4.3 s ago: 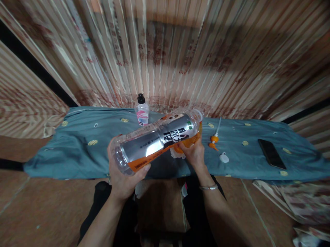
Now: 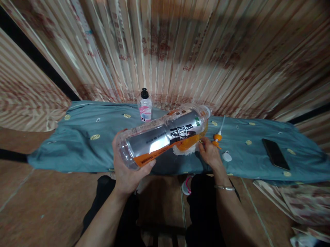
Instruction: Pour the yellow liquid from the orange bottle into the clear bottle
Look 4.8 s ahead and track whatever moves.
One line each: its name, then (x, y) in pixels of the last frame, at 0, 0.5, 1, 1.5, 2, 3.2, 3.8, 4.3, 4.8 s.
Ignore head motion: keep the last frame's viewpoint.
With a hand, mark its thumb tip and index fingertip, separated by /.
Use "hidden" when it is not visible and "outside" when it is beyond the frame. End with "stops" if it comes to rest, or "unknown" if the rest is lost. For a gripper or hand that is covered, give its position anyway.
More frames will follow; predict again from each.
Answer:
right hand: (200, 144)/(200, 139) (181, 146)/(195, 129) (179, 139)/(194, 132) (180, 138)/(193, 133) stops

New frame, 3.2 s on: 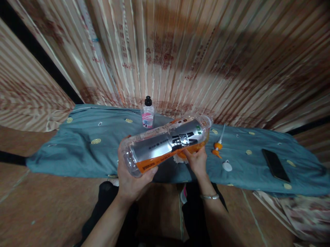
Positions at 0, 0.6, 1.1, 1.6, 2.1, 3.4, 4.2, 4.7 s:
left hand: (158, 164)/(135, 138) (158, 164)/(133, 135) stops

